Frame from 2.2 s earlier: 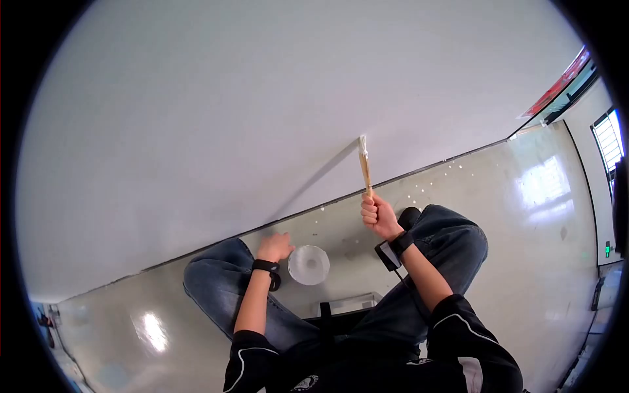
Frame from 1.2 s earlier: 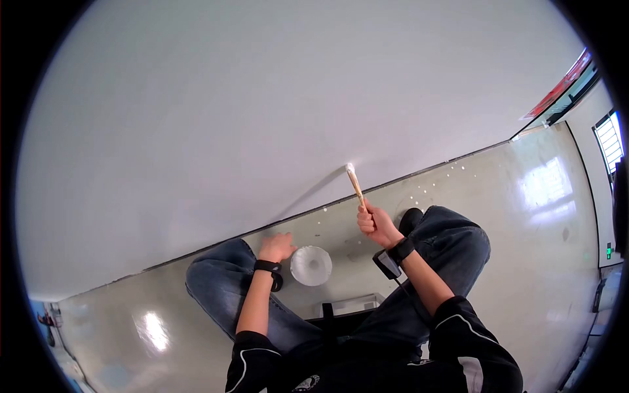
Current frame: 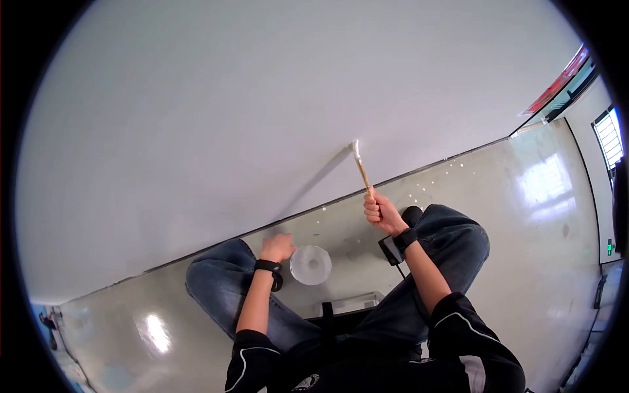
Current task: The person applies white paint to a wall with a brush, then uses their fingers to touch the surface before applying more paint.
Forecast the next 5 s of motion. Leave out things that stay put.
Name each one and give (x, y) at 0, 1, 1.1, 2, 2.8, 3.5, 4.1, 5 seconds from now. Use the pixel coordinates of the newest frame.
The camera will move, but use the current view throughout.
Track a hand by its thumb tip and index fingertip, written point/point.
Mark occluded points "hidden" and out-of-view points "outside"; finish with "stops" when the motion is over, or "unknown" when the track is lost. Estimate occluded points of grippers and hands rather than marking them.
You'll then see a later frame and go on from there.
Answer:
wooden-handled paintbrush: (362, 170) (364, 194) (361, 192) (365, 157) (364, 191) (361, 174) (366, 151) (363, 171)
right hand: (372, 184)/(374, 200) (371, 200)/(370, 209) (369, 198)/(368, 208) (375, 171)/(373, 189) (366, 196)/(366, 205) (366, 185)/(364, 197) (376, 165)/(370, 181) (371, 180)/(370, 197)

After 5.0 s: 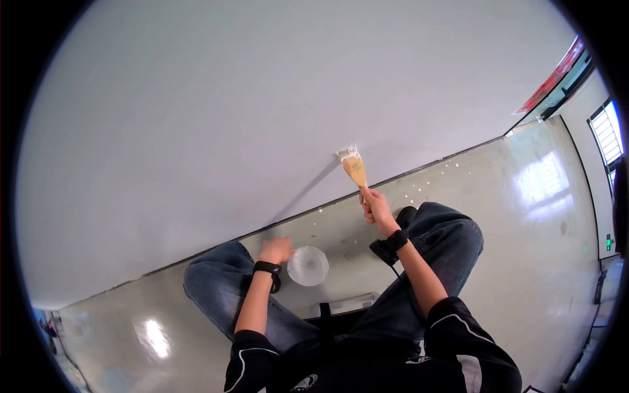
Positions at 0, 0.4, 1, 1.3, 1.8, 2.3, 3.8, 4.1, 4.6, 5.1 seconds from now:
wooden-handled paintbrush: (357, 174) (356, 192) (355, 175) (359, 156) (356, 162) (357, 175) (354, 177) (348, 165) (348, 167) (349, 171)
right hand: (364, 183)/(364, 200) (358, 198)/(360, 207) (363, 185)/(365, 202) (370, 172)/(369, 191) (364, 175)/(365, 194) (364, 184)/(365, 202) (354, 191)/(359, 200) (355, 181)/(355, 193) stops

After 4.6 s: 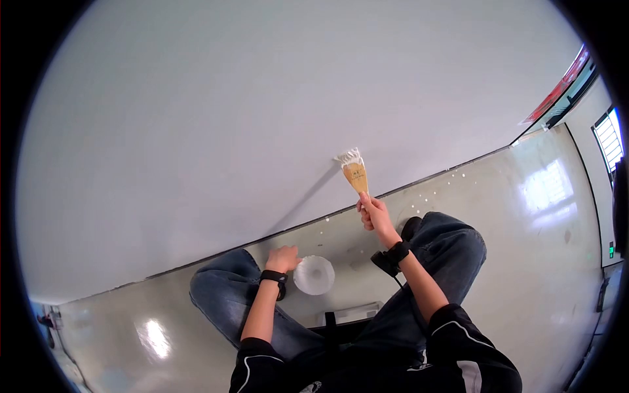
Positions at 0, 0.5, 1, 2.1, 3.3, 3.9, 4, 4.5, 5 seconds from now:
wooden-handled paintbrush: (357, 179) (358, 183) (360, 201) (355, 184) (357, 188) (360, 201) (363, 204) (363, 178) (365, 178)
right hand: (364, 190)/(362, 208) (364, 193)/(362, 211) (364, 203)/(363, 218) (367, 193)/(366, 211) (365, 197)/(366, 214) (365, 208)/(364, 217) (364, 211)/(363, 217) (367, 196)/(364, 204) (369, 190)/(367, 205)

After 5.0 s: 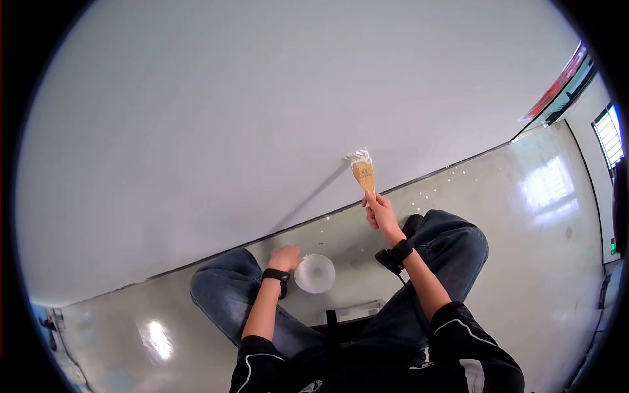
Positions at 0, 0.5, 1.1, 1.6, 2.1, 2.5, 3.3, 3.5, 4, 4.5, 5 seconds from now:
wooden-handled paintbrush: (365, 177) (365, 186) (357, 191) (356, 184) (361, 184) (366, 196) (359, 171) (357, 175) (358, 192) (362, 163) (357, 162)
right hand: (369, 188)/(366, 203) (368, 194)/(368, 208) (364, 196)/(364, 212) (363, 195)/(363, 210) (367, 194)/(368, 210) (367, 200)/(367, 210) (369, 180)/(366, 200) (364, 185)/(363, 203) (360, 199)/(362, 209) (373, 177)/(367, 197) (364, 174)/(360, 193)

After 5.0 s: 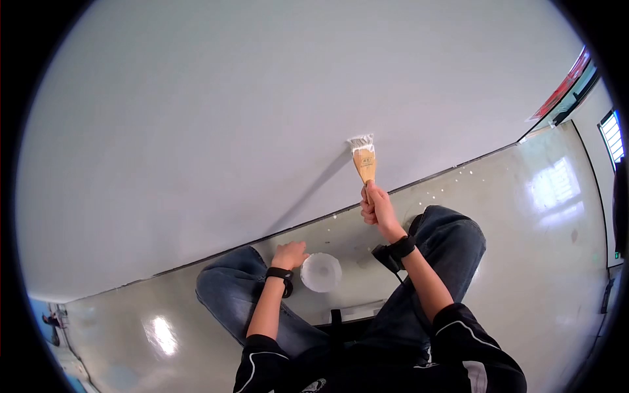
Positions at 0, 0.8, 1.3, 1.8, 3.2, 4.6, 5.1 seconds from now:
wooden-handled paintbrush: (366, 166) (365, 184) (361, 172) (350, 196) (345, 182) (358, 173) (355, 198)
right hand: (372, 178)/(369, 197) (368, 193)/(368, 206) (370, 183)/(365, 200) (357, 202)/(359, 216) (356, 190)/(355, 209) (365, 184)/(358, 201) (361, 201)/(360, 216)

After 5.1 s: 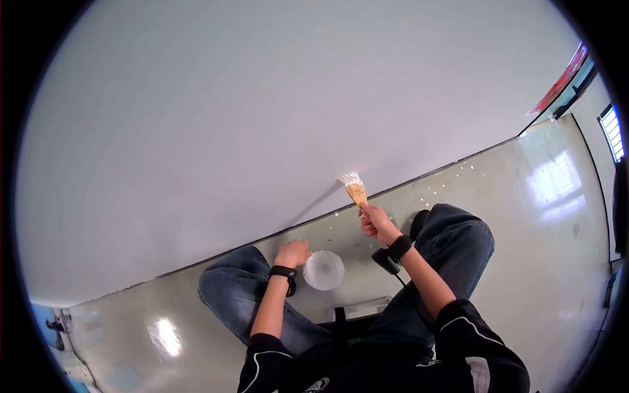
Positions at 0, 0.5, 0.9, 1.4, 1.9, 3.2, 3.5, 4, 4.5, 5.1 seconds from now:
wooden-handled paintbrush: (358, 195) (360, 175) (359, 185) (362, 183) (361, 179) (364, 182) (364, 195) (369, 169) (361, 201) (373, 165)
right hand: (363, 198)/(362, 213) (369, 184)/(368, 204) (364, 193)/(365, 209) (365, 195)/(367, 207) (366, 188)/(365, 203) (367, 188)/(368, 204) (365, 199)/(368, 211) (375, 178)/(373, 198) (362, 207)/(363, 213) (378, 177)/(370, 190)

